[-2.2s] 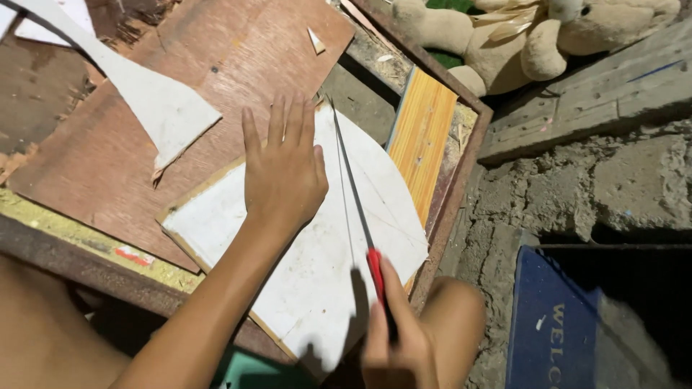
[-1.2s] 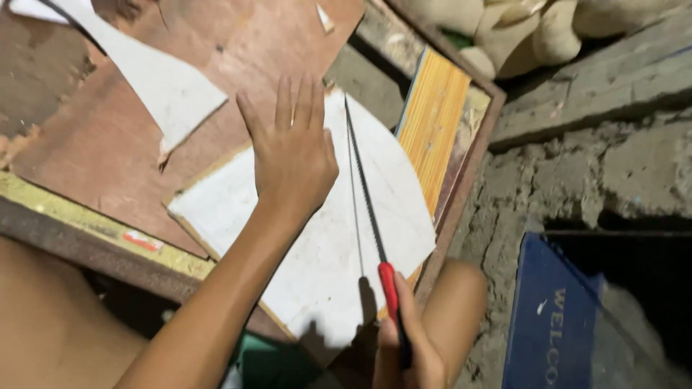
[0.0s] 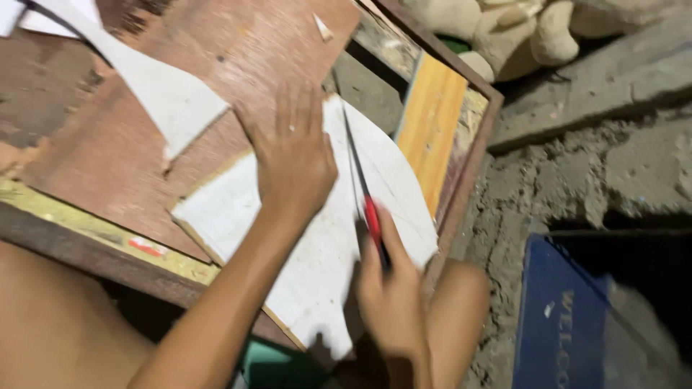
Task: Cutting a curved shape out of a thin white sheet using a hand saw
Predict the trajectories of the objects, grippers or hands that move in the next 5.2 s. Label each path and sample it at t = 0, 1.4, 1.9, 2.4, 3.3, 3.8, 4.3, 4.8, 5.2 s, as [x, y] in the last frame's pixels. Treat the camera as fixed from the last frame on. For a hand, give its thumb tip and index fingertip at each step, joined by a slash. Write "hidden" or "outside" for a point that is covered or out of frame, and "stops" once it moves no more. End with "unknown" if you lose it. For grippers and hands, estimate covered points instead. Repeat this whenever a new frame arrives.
hand saw with red and black handle: [370, 205] [379, 285] [407, 321] [368, 218] [403, 217] [383, 235] [384, 245] [358, 226] [375, 265]
thin white sheet with one rounded edge: [314, 225] [313, 218] [310, 221] [301, 235] [281, 243] [275, 246] [272, 241] [272, 245] [274, 235]
left hand: [328, 137]/[317, 88] [331, 141]/[321, 91] [332, 137]/[322, 90] [332, 140]/[327, 95] [315, 178]/[319, 129] [313, 186]/[319, 139] [320, 189]/[330, 144] [323, 195]/[335, 154] [325, 192]/[335, 150]
right hand: [373, 254]/[377, 213] [385, 324]/[382, 286] [414, 329]/[405, 314] [373, 259]/[378, 217] [452, 253]/[411, 212] [402, 283]/[407, 240] [399, 292]/[404, 244] [365, 265]/[376, 223] [385, 312]/[396, 263]

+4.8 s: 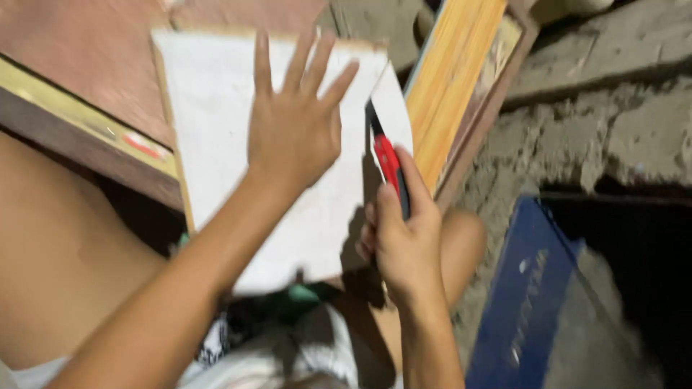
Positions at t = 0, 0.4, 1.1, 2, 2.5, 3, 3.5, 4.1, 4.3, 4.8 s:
hand saw with red and black handle: [383, 145] [398, 185] [400, 191] [389, 110] [423, 218] [375, 122] [433, 266] [370, 125] [373, 123] [372, 115]
thin white sheet with one rounded edge: [283, 160] [286, 151] [296, 152] [293, 124] [294, 138] [291, 127] [291, 134] [290, 135] [291, 135] [289, 120]
left hand: [343, 110]/[362, 64] [345, 109]/[361, 60] [347, 107]/[364, 62] [346, 80]/[363, 27] [344, 80]/[362, 28] [346, 77]/[357, 24] [342, 71]/[360, 14] [345, 74]/[356, 20] [346, 67]/[356, 16] [343, 89]/[352, 31]
right hand: [387, 184]/[399, 145] [407, 230]/[418, 187] [406, 234]/[417, 192] [395, 150]/[402, 122] [434, 269]/[443, 215] [381, 164]/[388, 128] [443, 322]/[448, 266] [376, 161]/[386, 125] [378, 158]/[387, 120] [379, 148]/[387, 115]

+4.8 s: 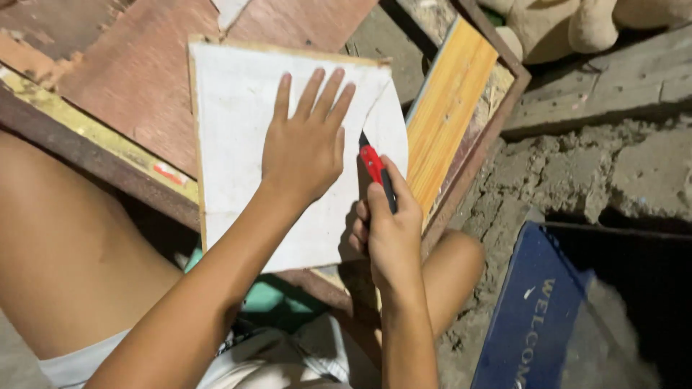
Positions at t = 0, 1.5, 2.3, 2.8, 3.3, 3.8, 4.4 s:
hand saw with red and black handle: [369, 156] [396, 278] [368, 163] [380, 144] [380, 187] [373, 156] [352, 165]
thin white sheet with one rounded edge: [296, 157] [294, 161] [299, 156] [305, 128] [303, 131] [298, 118] [298, 123]
left hand: [345, 131]/[353, 84] [348, 130]/[356, 85] [351, 129]/[363, 84] [355, 115]/[373, 81] [360, 128]/[383, 94] [344, 113]/[365, 74] [342, 120]/[366, 84]
right hand: [373, 185]/[382, 155] [404, 342]/[413, 287] [368, 192]/[378, 161] [398, 174]/[392, 152] [392, 220]/[401, 193] [376, 197]/[387, 163] [327, 191]/[361, 155]

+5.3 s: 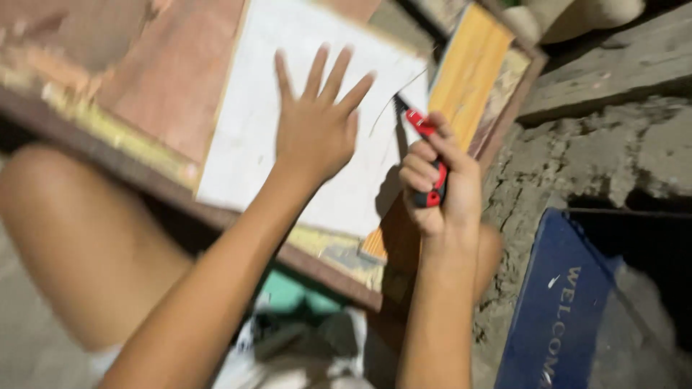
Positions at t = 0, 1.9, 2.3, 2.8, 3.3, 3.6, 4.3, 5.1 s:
hand saw with red and black handle: [417, 121] hidden [419, 266] [376, 151] [404, 224] [399, 224] [365, 126] [391, 173]
thin white sheet with one rounded edge: [314, 121] [320, 117] [314, 112] [316, 121] [314, 128] [320, 131] [298, 90] [330, 119]
left hand: [355, 114]/[375, 76] [356, 102]/[364, 59] [353, 102]/[362, 57] [356, 109]/[367, 66] [358, 107]/[369, 65] [358, 107]/[373, 67] [350, 121]/[356, 74] [363, 138]/[375, 93]

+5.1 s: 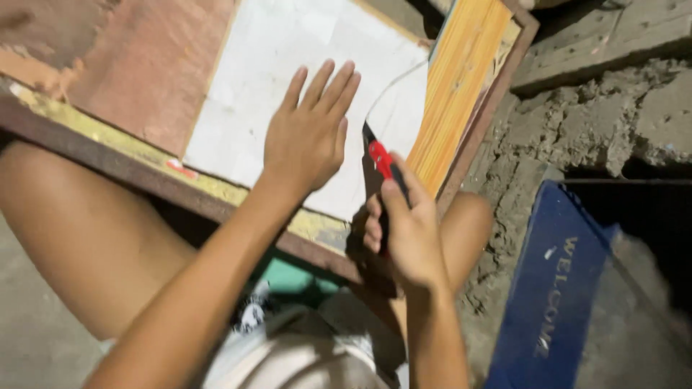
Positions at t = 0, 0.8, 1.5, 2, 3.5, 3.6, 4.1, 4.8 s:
hand saw with red and black handle: [378, 153] [370, 148] [381, 171] [390, 154] [395, 163] stops
thin white sheet with one rounded edge: [311, 103] [310, 103] [306, 115] [300, 92] [307, 81] stops
left hand: [347, 120]/[356, 72] [345, 111]/[356, 67] [345, 113]/[360, 71] [345, 94]/[353, 49] [349, 93]/[360, 48] stops
right hand: [386, 180]/[391, 148] [369, 183]/[380, 148] [379, 212]/[394, 171] [397, 192]/[404, 150] [446, 118]/[473, 117] [444, 118]/[469, 116] [458, 121]/[465, 114] [391, 214]/[404, 173]

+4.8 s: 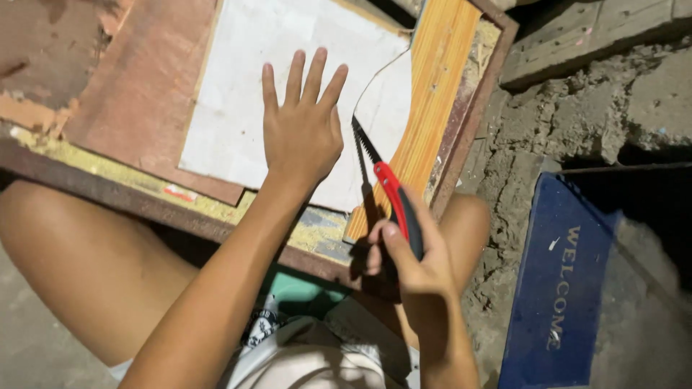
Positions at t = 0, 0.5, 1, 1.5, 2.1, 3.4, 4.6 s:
hand saw with red and black handle: [385, 174] [378, 171] [391, 209] [394, 243] [363, 141] stops
right hand: [386, 226]/[397, 184] [387, 216]/[398, 175] [400, 267]/[409, 217] [403, 299]/[405, 253] [372, 170]/[375, 139] [359, 163]/[361, 135] [369, 166]/[373, 140]

